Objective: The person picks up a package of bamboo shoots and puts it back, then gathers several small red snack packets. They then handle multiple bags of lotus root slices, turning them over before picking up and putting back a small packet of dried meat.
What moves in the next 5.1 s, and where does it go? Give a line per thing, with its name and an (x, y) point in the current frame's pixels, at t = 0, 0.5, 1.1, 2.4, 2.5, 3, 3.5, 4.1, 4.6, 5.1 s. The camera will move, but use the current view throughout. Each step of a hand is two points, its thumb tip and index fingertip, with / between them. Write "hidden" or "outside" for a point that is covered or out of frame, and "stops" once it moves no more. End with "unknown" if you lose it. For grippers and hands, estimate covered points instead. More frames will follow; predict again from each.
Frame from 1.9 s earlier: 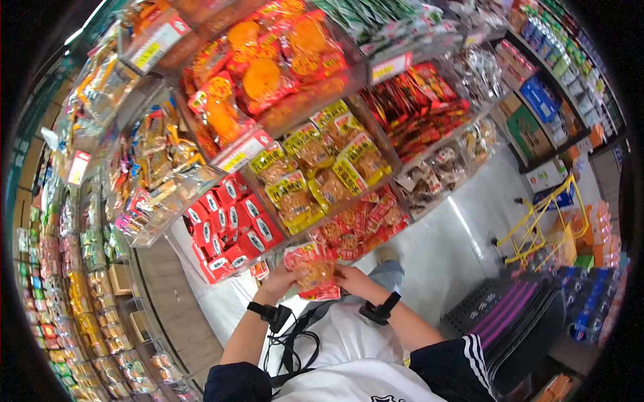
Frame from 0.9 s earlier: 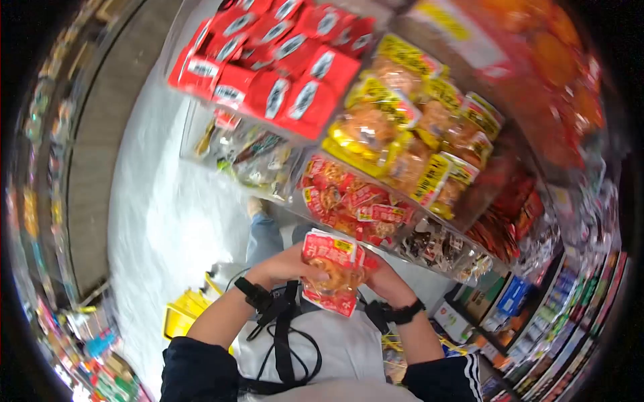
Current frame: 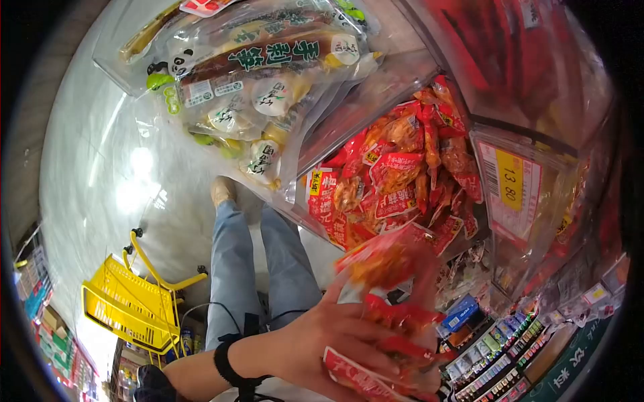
bunch of red lotus root packets: (387, 352) (313, 337) (308, 340) (251, 330) (247, 331) (257, 331) (262, 326) (274, 322) (280, 320) (283, 337)
red lotus root packet: (382, 259) (300, 282) (303, 279) (267, 280) (262, 281) (267, 281) (274, 275) (285, 268) (289, 266) (293, 268)
red lotus root packet: (396, 179) (396, 179) (407, 260) hidden hidden hidden hidden hidden hidden (321, 287)
red lotus root packet: (337, 193) (337, 193) (337, 193) (337, 193) (337, 193) (338, 197) (396, 204) (326, 198) (332, 185) (330, 189)
left hand: (372, 400)/(406, 367) (303, 380)/(320, 350) (287, 390)/(312, 351) (205, 356)/(243, 331) (212, 351)/(241, 326) (214, 366)/(253, 339) (222, 361)/(251, 330) (230, 358)/(262, 324) (239, 355)/(272, 321) (228, 360)/(278, 351)
right hand: (371, 288)/(406, 242) (409, 211)/(418, 183) (423, 268)/(430, 264) (322, 309)/(312, 280) (353, 249)/(351, 222) (356, 217)/(354, 194) (413, 221)/(409, 210) (346, 224)/(354, 206) (360, 200)/(385, 168) (340, 308)/(331, 278)

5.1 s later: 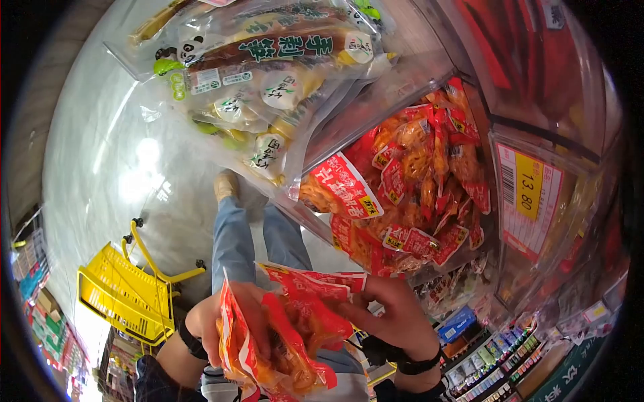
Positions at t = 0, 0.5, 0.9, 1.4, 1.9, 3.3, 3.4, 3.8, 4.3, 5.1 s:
bunch of red lotus root packets: (277, 342) (268, 333) (273, 333) (276, 326) (295, 327) (276, 328) (287, 334) (259, 329) (255, 330) (303, 325)
red lotus root packet: (292, 269) (296, 272) (305, 279) (307, 269) (417, 212) hidden hidden hidden hidden hidden
red lotus root packet: (320, 291) (396, 256) (407, 156) (386, 152) stops
red lotus root packet: hidden hidden hidden hidden hidden (320, 265) (329, 269) (395, 229) (420, 139) (421, 139)
red lotus root packet: hidden hidden hidden hidden hidden hidden hidden (271, 316) (276, 317) (347, 300)
left hand: (217, 361)/(270, 355) (200, 348)/(255, 333) (212, 356)/(262, 338) (206, 355)/(262, 334) (229, 365)/(277, 341) (256, 375)/(293, 325) (268, 378)/(300, 336) (257, 389)/(283, 337) (246, 383)/(282, 321) (301, 363)/(318, 321)
right hand: (339, 314)/(331, 282) (430, 261)/(424, 259) (432, 182)/(424, 176) (408, 228)/(422, 206) (417, 250)/(418, 229) (357, 281)/(349, 263) (349, 287)/(345, 267) (408, 250)/(421, 225) (436, 147)/(434, 132) (376, 312)/(371, 291)

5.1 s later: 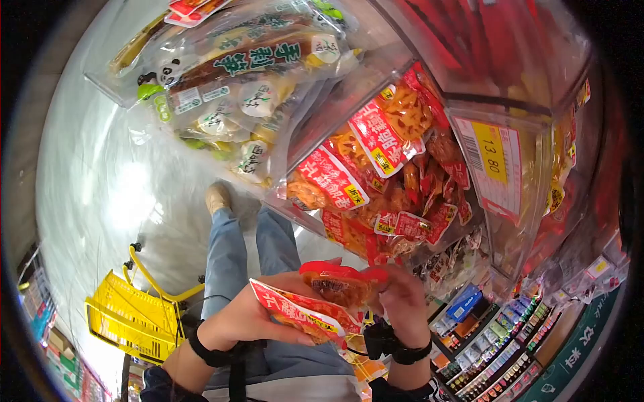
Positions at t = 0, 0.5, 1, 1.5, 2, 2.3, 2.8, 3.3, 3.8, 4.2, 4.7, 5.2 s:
bunch of red lotus root packets: (307, 314) (333, 311) (347, 308) (351, 320) (342, 320) (339, 316) (337, 283) (339, 268) hidden hidden hidden hidden
red lotus root packet: (344, 283) (418, 221) (383, 197) (383, 197) (383, 197) (383, 197) (383, 197) (383, 197) hidden hidden hidden hidden
red lotus root packet: hidden hidden hidden hidden hidden hidden hidden (412, 244) (404, 190) (397, 189) stops
red lotus root packet: hidden hidden hidden hidden hidden hidden hidden hidden (358, 266) (383, 252) (450, 208) (463, 247)
left hand: (311, 351)/(321, 309) (336, 340)/(347, 309) (347, 334)/(354, 303) (350, 348)/(358, 318) (342, 346)/(351, 315) (340, 344)/(348, 313) (344, 313)/(335, 257) (354, 298)/(342, 256) (353, 301)/(343, 245) (352, 297)/(355, 243) (373, 287)/(396, 257) (414, 212)/(429, 184)
right hand: (375, 294)/(368, 274) (438, 226)/(437, 216) (395, 228)/(414, 209) (366, 244)/(366, 230) (386, 226)/(383, 219) (367, 229)/(369, 218) (388, 246)/(394, 228) (420, 265)/(416, 252) (420, 208)/(412, 200) (418, 258)/(427, 236) (447, 225)/(456, 211) (449, 251)/(448, 232)

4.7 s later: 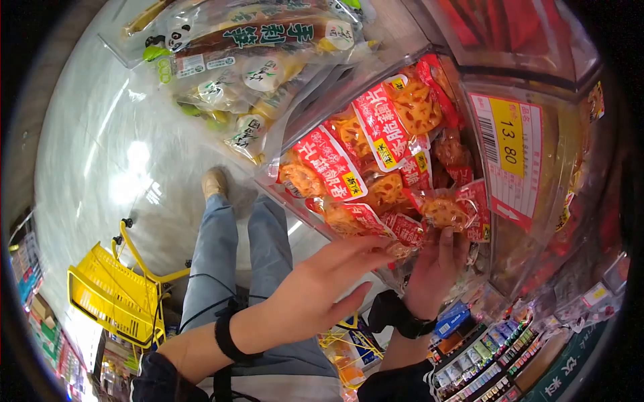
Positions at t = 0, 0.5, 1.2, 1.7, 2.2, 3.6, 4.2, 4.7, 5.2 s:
red lotus root packet: (453, 211) (462, 255) (448, 168) (443, 160) stops
red lotus root packet: hidden hidden hidden hidden hidden (439, 289) (386, 237) (384, 230) (396, 219)
left hand: (361, 288)/(390, 257) (414, 213)/(433, 185) (402, 239)/(421, 207) (386, 229)/(416, 199) (387, 223)/(419, 195) (354, 260)/(393, 239) (332, 299)/(365, 284) (342, 278)/(374, 264) (346, 270)/(380, 254)
right hand: (447, 231)/(458, 218) (447, 260)/(447, 240) (441, 196)/(449, 180) (436, 179)/(439, 175) (453, 190)/(458, 184) (446, 295)/(456, 293) (400, 239)/(416, 211) (413, 261)/(433, 234) (410, 255)/(431, 245)

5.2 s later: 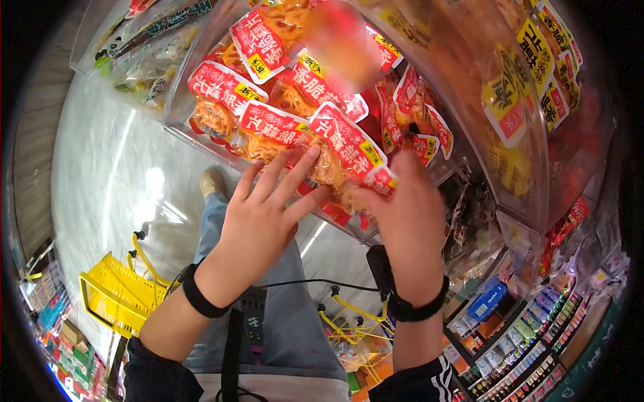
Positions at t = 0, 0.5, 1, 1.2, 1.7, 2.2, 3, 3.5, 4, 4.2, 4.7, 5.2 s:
red lotus root packet: (274, 35) (274, 35) (274, 35) (274, 35) (274, 35) (274, 35) (274, 35) (274, 35) (280, 37) (264, 55) (304, 47) (288, 17)
red lotus root packet: (342, 149) (341, 155) (318, 160) stops
red lotus root packet: (367, 189) (410, 233) (362, 188) (366, 181) (369, 186) stops
red lotus root packet: hidden hidden hidden hidden (394, 100) (315, 273) (225, 198) (210, 215) (178, 213) (166, 204) (159, 199) (161, 197)
red lotus root packet: hidden hidden hidden hidden hidden hidden (367, 219) (215, 247) (175, 243) (162, 236) (154, 229) (158, 225)
left hand: (287, 218)/(320, 190) (295, 230)/(323, 202) (287, 230)/(321, 183) (331, 246)/(348, 215) (318, 256)/(345, 223) (291, 282)/(294, 212) (234, 277)/(241, 221) (207, 268)/(209, 235) (166, 264)/(172, 233) (153, 255)/(159, 223) (144, 248)/(152, 218) (147, 247)/(154, 216)
right hand: (368, 189)/(394, 170) (432, 235)/(439, 226) (373, 186)/(383, 172) (387, 174)/(400, 155) (388, 122)/(425, 104) (368, 333)/(361, 283) (339, 308)/(390, 275) (282, 70)/(302, 22) (261, 47)/(320, 7) (263, 61)/(329, 21) (305, 77)/(327, 67) (280, 37)/(303, 36)

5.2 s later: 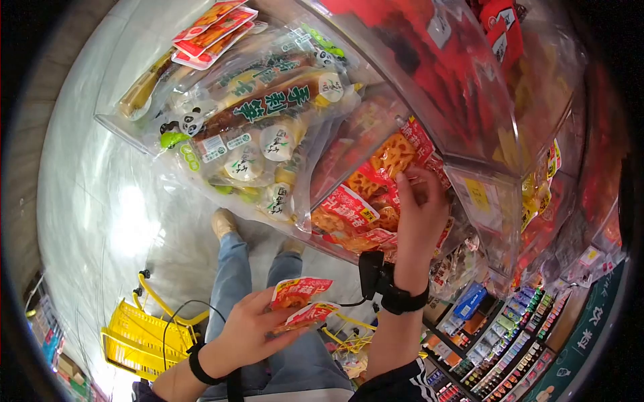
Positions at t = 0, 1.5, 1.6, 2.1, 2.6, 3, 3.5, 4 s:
red lotus root packet: (299, 293) (355, 288) (363, 288) (377, 302) (343, 299) (336, 300) (337, 300) (342, 299)
red lotus root packet: (307, 317) (359, 314) (366, 313) hidden hidden hidden hidden hidden
red lotus root packet: hidden (435, 314) (414, 341) (377, 332) (342, 332) (336, 332) (336, 332) (342, 330)
left hand: (299, 334)/(301, 311) (356, 326)/(359, 314) (365, 327)/(365, 310) (375, 353)/(372, 319) (343, 356)/(341, 320) (339, 355)/(333, 317) (342, 354)/(335, 314) (348, 350)/(338, 313)
right hand: (400, 177)/(410, 175) (441, 336)/(453, 324) (434, 347)/(439, 339) (429, 289)/(431, 275) (428, 207)/(432, 194) (430, 208)/(437, 188) (420, 211)/(435, 180) (443, 199)/(452, 190)

